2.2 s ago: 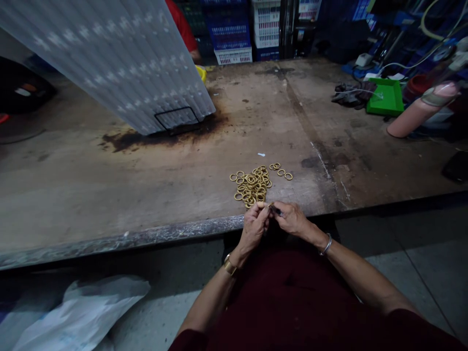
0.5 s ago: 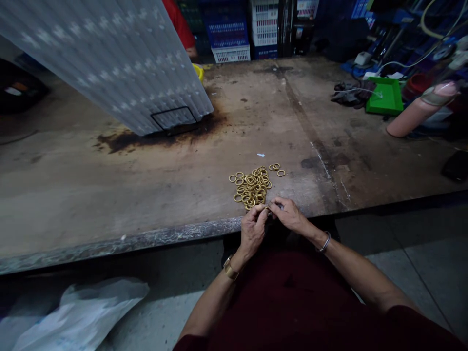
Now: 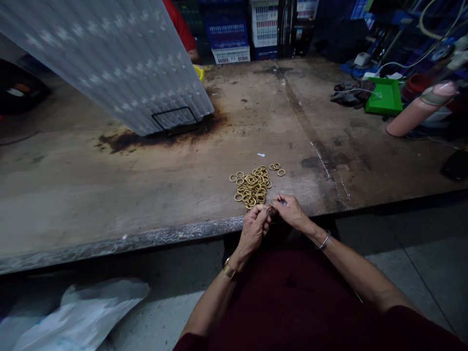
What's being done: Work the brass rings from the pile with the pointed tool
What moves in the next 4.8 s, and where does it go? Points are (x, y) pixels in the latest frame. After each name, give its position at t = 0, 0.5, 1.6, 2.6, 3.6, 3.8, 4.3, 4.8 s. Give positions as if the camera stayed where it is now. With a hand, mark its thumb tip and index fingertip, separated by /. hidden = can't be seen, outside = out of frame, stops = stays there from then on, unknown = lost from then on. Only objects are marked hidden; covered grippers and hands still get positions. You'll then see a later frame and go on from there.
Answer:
dark pointed hand tool: (282, 202) (273, 212) (281, 192) (279, 208) (281, 162) (278, 162) (281, 186) (279, 198)
brass ring: (268, 208) (267, 210) (261, 221) hidden hidden hidden hidden hidden
brass ring: (282, 173) (282, 173) (273, 197) (269, 211) (255, 230) (254, 228) hidden hidden
brass ring: (277, 167) (277, 167) (277, 167) (277, 167) (277, 167) (276, 165) (270, 188) (266, 201)
left hand: (269, 208)/(267, 214) (271, 209)/(268, 214) (265, 208)/(264, 206) (267, 210)/(268, 217) (260, 213)/(262, 218) (258, 209)/(264, 215) (263, 200)/(263, 201) (270, 204)/(268, 207)
right hand: (272, 202)/(273, 209) (276, 216)/(271, 214) (278, 190)/(277, 188) (274, 209)/(274, 212) (279, 165)/(277, 161) (277, 166)/(275, 162) (275, 185)/(274, 185) (268, 198)/(272, 203)

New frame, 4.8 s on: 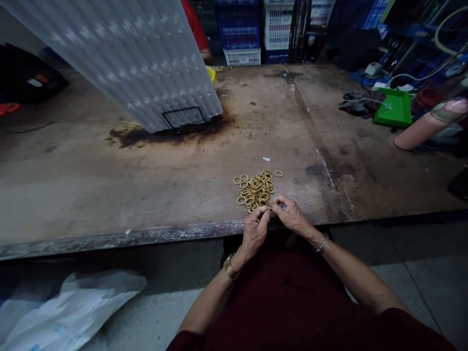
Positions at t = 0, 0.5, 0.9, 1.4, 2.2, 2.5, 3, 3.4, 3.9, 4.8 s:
dark pointed hand tool: (282, 205) (276, 211) (273, 212) (274, 212) (280, 169) (281, 191) (276, 208) (280, 206) (281, 201) (280, 205)
brass ring: (270, 208) (270, 210) (268, 209) (268, 210) (261, 229) hidden hidden hidden hidden hidden
brass ring: (279, 174) (279, 174) (279, 174) (279, 174) (278, 174) (273, 194) (267, 209) (268, 212) stops
left hand: (273, 210)/(270, 213) (271, 209)/(270, 214) (272, 210)/(269, 214) (272, 212)/(268, 219) (268, 217)/(268, 216) (263, 210)/(261, 210) (266, 209)/(266, 211) (266, 210)/(264, 211) (269, 214)/(271, 211) (271, 214)/(270, 215)
right hand: (271, 204)/(275, 209) (275, 213)/(273, 215) (278, 217)/(271, 214) (278, 215)/(272, 211) (278, 173)/(279, 170) (275, 192)/(274, 192) (270, 209)/(269, 210) (272, 208)/(271, 209) (269, 210)/(272, 209) (269, 207)/(273, 214)

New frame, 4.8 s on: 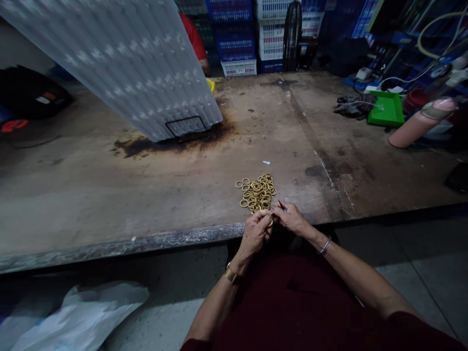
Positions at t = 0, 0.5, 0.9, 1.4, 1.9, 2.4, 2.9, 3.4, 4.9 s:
dark pointed hand tool: (282, 206) (280, 215) (275, 217) (277, 210) (283, 211) (283, 210) (280, 216) stops
right hand: (271, 208)/(276, 215) (275, 214)/(274, 216) (279, 220)/(272, 218) (281, 213)/(276, 211) (271, 211)/(270, 213) (272, 211)/(276, 219) (275, 216)/(274, 217) (280, 224)/(273, 223) (281, 224)/(274, 221)

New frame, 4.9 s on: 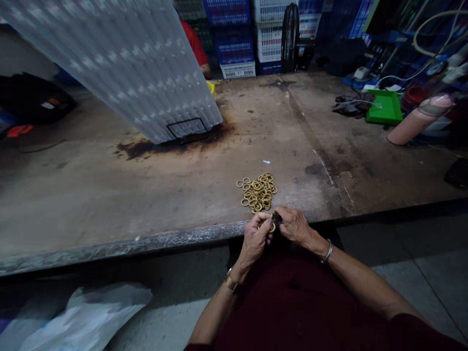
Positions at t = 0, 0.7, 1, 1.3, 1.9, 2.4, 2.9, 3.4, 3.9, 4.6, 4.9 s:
dark pointed hand tool: (278, 216) (277, 214) (279, 217) (287, 206) (284, 211) (285, 204) (286, 205) (285, 207) (279, 217) (284, 202) (276, 199)
brass ring: (273, 216) (271, 217) (270, 216) (271, 215) (268, 213) (270, 215) (274, 217) (274, 217) (273, 217) (281, 241) hidden
left hand: (272, 219)/(270, 220) (272, 218)/(269, 220) (270, 219)/(270, 221) (268, 218)/(267, 219) (268, 215)/(266, 218) (270, 216)/(268, 212) (276, 218)/(275, 219) (275, 218)/(274, 221) (273, 215)/(271, 219) (285, 238)/(282, 244) (283, 235)/(281, 244)
right hand: (282, 222)/(274, 219) (277, 217)/(273, 216) (272, 219)/(272, 223) (275, 212)/(274, 215) (273, 213)/(273, 217) (275, 211)/(276, 214) (274, 211)/(276, 215) (274, 210)/(278, 217) (278, 220)/(276, 222) (284, 205)/(280, 203) (274, 202)/(271, 199)

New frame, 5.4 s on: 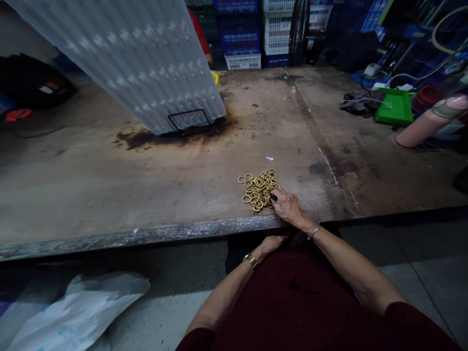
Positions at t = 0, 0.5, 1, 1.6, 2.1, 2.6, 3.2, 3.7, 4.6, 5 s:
dark pointed hand tool: (273, 197) (285, 194) (296, 208) (290, 211) (288, 200) (289, 202) (283, 206) (281, 196) (250, 169) (264, 199)
brass ring: (271, 200) (279, 195) (284, 223) (278, 213) (279, 206) (279, 203) (278, 204) (278, 207) (229, 227) hidden
brass ring: (249, 177) (249, 177) (249, 177) (249, 177) (249, 177) (249, 177) (249, 177) (249, 177) (250, 175) (254, 201)
right hand: (274, 201)/(270, 197) (280, 196)/(276, 197) (287, 222)/(287, 221) (280, 210)/(281, 215) (279, 201)/(285, 210) (283, 203)/(284, 209) (282, 209)/(280, 212) (282, 199)/(277, 198) (253, 173)/(252, 170) (260, 200)/(256, 199)

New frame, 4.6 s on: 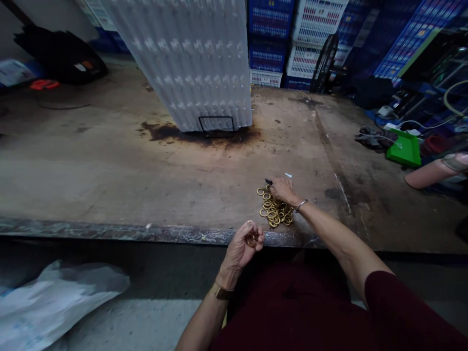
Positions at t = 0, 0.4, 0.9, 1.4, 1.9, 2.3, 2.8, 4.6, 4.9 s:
dark pointed hand tool: (268, 182) (282, 215) (295, 224) (306, 227) (295, 236) (295, 228) (265, 189) (314, 224) (323, 231)
brass ring: (268, 188) (273, 216) (284, 226) (295, 233) (292, 234) (295, 243) (263, 253) hidden hidden
brass ring: (260, 191) (260, 191) (260, 191) (260, 191) (260, 191) (260, 191) (261, 191) hidden (313, 228)
left hand: (254, 223)/(253, 231) (269, 220)/(269, 221) (287, 233)/(286, 232) (299, 235)/(293, 238) (296, 236)/(292, 242) (296, 242)/(291, 247) (266, 236)/(269, 236) unknown
right hand: (272, 186)/(270, 183) (279, 216)/(275, 214) (286, 223)/(285, 230) (297, 226)/(294, 233) (295, 240)/(290, 241) (297, 234)/(291, 231) (264, 193)/(262, 188) (303, 223)/(308, 226) (315, 228)/(312, 229)

